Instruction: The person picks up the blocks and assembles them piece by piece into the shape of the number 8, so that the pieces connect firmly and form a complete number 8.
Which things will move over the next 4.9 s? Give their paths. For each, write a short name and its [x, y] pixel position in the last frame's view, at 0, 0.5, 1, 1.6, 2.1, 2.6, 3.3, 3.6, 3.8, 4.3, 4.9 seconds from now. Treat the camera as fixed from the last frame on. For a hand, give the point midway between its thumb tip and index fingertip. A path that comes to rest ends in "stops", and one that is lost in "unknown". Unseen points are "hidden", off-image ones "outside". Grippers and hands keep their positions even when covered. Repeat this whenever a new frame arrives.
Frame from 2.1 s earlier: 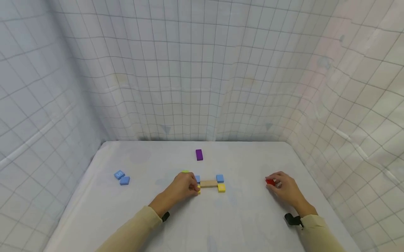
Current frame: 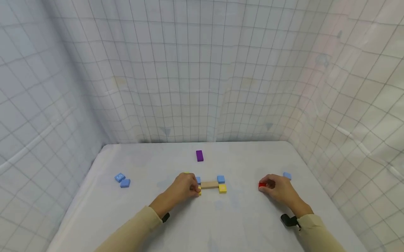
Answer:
red square block: [263, 185] [254, 187] [251, 188] [248, 189] [245, 190] [242, 190] [242, 193] [241, 194] [238, 195] [231, 198] [226, 198]
right hand: [254, 187] [246, 190] [242, 191] [239, 192] [236, 193] [234, 194] [234, 195] [232, 197] [230, 198] [224, 201] [218, 199]

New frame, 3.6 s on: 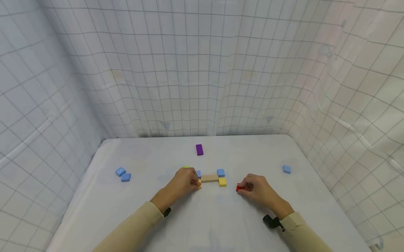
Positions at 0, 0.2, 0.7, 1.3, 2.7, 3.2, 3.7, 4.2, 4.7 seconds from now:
red square block: [241, 188] [238, 189] [230, 192] [225, 192] stops
left hand: [193, 186] [193, 186] [193, 186] [192, 186] [193, 186] [191, 187] [193, 187] [194, 183] [182, 171]
right hand: [232, 190] [230, 192] [223, 194] [218, 193] stops

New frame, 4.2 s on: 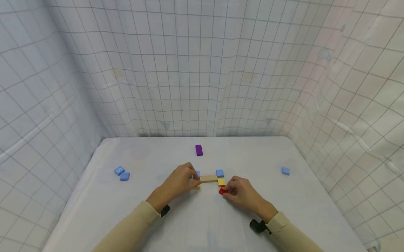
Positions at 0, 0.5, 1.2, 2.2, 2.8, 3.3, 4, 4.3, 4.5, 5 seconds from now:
light blue square block: [124, 176] [124, 176] hidden [125, 176] [126, 176] [128, 179] [133, 182] [135, 183] [138, 183] [146, 185]
left hand: [193, 183] [181, 171] [138, 168] [121, 176] [121, 177] [123, 179] [129, 182] [132, 182] [133, 183] [143, 186]

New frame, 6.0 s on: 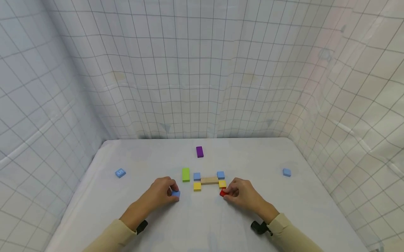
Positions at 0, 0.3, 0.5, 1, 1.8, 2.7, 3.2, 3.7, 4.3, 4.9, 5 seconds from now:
light blue square block: [175, 194] [182, 196] [185, 195] [189, 197] [194, 196] [197, 194] stops
left hand: [172, 196] [179, 197] [182, 197] [184, 199] [189, 197] [191, 196] [191, 196] [192, 196] [192, 196] [187, 195] [187, 194]

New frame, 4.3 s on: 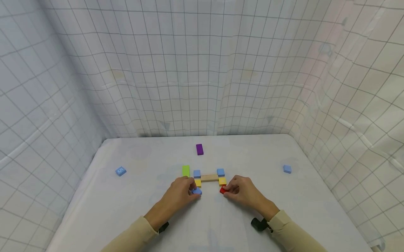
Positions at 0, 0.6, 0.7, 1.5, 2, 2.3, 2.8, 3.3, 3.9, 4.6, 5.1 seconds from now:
lime green rectangular block: [186, 172] [186, 172] [186, 172] [186, 172] [186, 172] [186, 172] [186, 173] [186, 173] [185, 174] [181, 182] [182, 189]
left hand: [192, 193] [187, 192] [187, 192] [181, 182] [181, 173] [182, 173] [181, 174] [180, 174] [180, 176] [177, 184] [177, 191]

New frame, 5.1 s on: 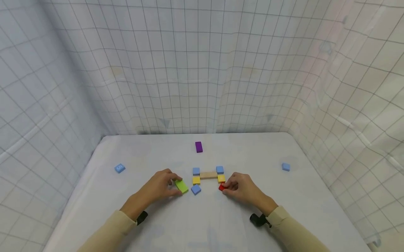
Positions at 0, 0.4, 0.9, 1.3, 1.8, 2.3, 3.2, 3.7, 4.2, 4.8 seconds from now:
lime green rectangular block: [181, 186] [183, 193] [191, 200] [198, 202] [207, 200] [210, 194] stops
left hand: [176, 188] [175, 192] [181, 200] [188, 203] [199, 200] [202, 194] [203, 191] [203, 192] [193, 190] [189, 192]

